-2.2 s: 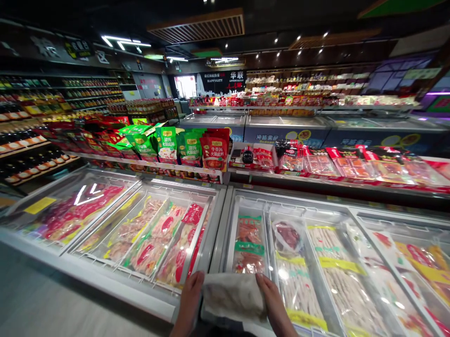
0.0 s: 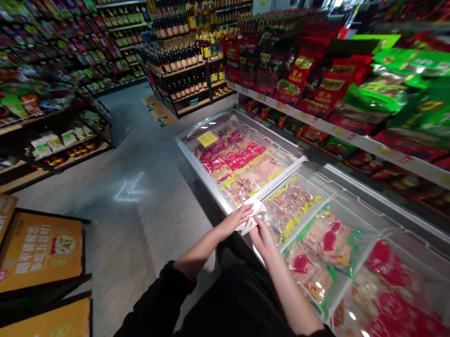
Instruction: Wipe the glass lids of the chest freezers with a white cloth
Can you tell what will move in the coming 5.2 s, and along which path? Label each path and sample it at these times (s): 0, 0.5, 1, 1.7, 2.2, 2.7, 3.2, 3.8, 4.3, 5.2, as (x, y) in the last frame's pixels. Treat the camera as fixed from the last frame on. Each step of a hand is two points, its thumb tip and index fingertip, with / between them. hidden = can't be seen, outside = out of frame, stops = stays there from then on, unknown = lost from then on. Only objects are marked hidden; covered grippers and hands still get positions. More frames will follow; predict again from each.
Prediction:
white cloth: (250, 214) (241, 155) (230, 138) (230, 130) (234, 123) (239, 123) (240, 122) (241, 118) (238, 116) (235, 115)
left hand: (244, 203)/(255, 206) (207, 135)/(214, 143) (214, 123)/(219, 122) (221, 119)/(227, 115) stops
right hand: (252, 213)/(251, 208) (251, 149)/(244, 151) (229, 136)/(232, 139) (222, 130)/(229, 129) (231, 122)/(236, 120) (235, 122)/(240, 120) (236, 121)/(242, 120) (237, 118)/(241, 116) (235, 115)/(237, 114) (232, 114)/(233, 113)

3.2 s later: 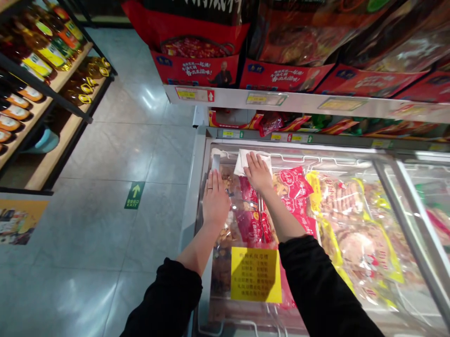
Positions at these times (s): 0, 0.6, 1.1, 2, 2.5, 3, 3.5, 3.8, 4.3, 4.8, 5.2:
white cloth: (253, 164) (244, 154) (233, 153) (228, 154) (236, 158) (242, 157) (249, 156) (248, 162) (248, 159) (246, 159) (251, 157)
right hand: (245, 168)/(246, 155) (237, 158)/(236, 147) (228, 155)/(223, 147) (221, 156)/(214, 150) (229, 160)/(226, 149) (236, 161)/(233, 149) (242, 159)/(239, 149) (242, 163)/(234, 155) (246, 162)/(233, 156) (245, 164)/(233, 155) (251, 163)/(239, 153)

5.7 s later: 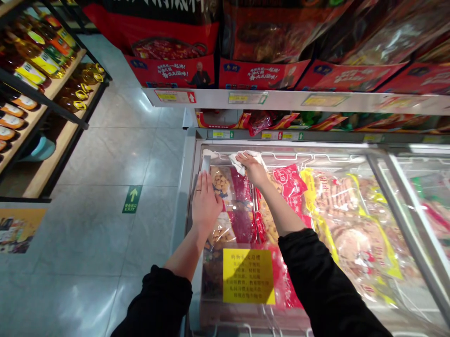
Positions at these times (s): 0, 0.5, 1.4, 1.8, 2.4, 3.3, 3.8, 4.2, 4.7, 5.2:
white cloth: (247, 162) (251, 159) (256, 155) (265, 154) (267, 153) (282, 155) (289, 156) (289, 161) (290, 161) (293, 158)
left hand: (214, 194)/(209, 173) (215, 194)/(209, 172) (242, 182)/(238, 167) (241, 183)/(237, 168) (242, 182)/(240, 164) (273, 180)/(268, 165) stops
right hand: (247, 166)/(234, 157) (251, 163)/(238, 155) (254, 159)/(243, 150) (265, 158)/(254, 148) (264, 158)/(253, 149) (284, 162)/(270, 154) (293, 163)/(278, 153) (292, 167)/(277, 159) (294, 167)/(279, 159) (295, 165)/(281, 155)

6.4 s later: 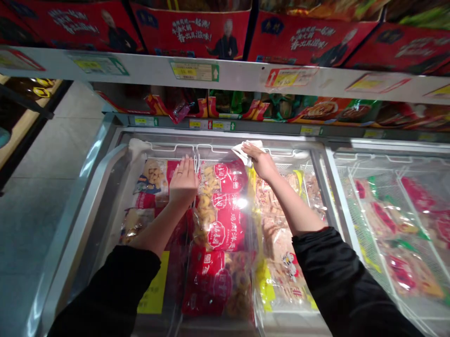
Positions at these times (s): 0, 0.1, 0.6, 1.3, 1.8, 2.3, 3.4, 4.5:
white cloth: (247, 152) (248, 148) (255, 146) (258, 151) (262, 152) (268, 150) (277, 157) (300, 161)
left hand: (196, 174)/(191, 160) (204, 174)/(199, 159) (241, 167)/(236, 153) (240, 168)/(235, 153) (238, 168)/(235, 153) (239, 169)/(236, 153) (240, 169)/(237, 152) (271, 164)/(269, 149)
right hand: (251, 157)/(238, 149) (249, 153)/(238, 143) (258, 153)/(245, 141) (261, 158)/(247, 147) (264, 162)/(249, 149) (270, 160)/(256, 146) (282, 166)/(266, 152) (302, 170)/(287, 156)

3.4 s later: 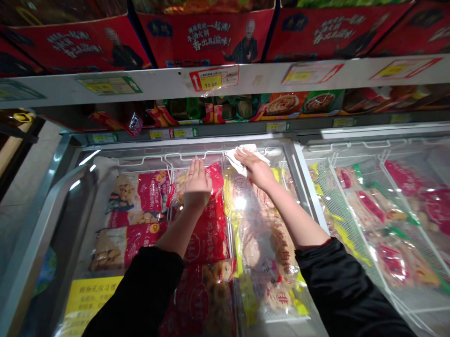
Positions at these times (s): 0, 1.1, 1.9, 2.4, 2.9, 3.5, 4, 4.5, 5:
white cloth: (245, 159) (269, 160) (267, 150) (277, 149) (283, 147) (283, 149) (286, 162) (276, 163) (272, 163)
left hand: (206, 176)/(203, 159) (237, 168)/(235, 153) stops
right hand: (251, 168)/(232, 156) (272, 170)/(254, 157) (263, 157)/(252, 143) (278, 158)/(265, 143) (285, 153)/(272, 140) (282, 158)/(271, 144) (287, 173)/(274, 157) (278, 174)/(262, 158) (270, 174)/(256, 157)

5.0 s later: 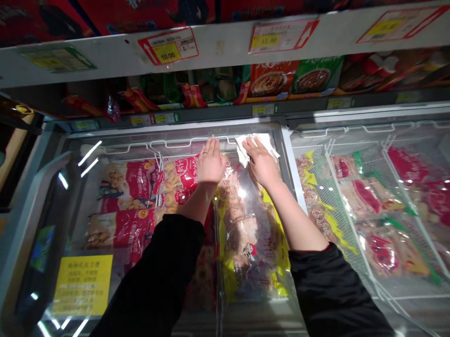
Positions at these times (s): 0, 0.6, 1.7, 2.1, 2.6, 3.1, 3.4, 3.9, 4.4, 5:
white cloth: (255, 149) (247, 151) (236, 155) (243, 149) (234, 154) (226, 146) (227, 156) (217, 153) (212, 146) (213, 154)
left hand: (218, 155)/(218, 139) (219, 155)/(218, 138) (242, 163)/(242, 146) (250, 157)/(255, 142) (243, 163)/(248, 147) (229, 154)/(233, 139) (230, 165)/(236, 149) (220, 162)/(225, 146) (215, 154)/(221, 140) (219, 162)/(226, 146)
right hand: (254, 161)/(240, 143) (247, 157)/(234, 141) (264, 168)/(266, 149) (262, 166)/(264, 148) (259, 167)/(259, 150) (259, 169)/(257, 151) (250, 166)/(256, 151) (239, 166)/(242, 152) (239, 166)/(244, 152) (235, 167)/(237, 151)

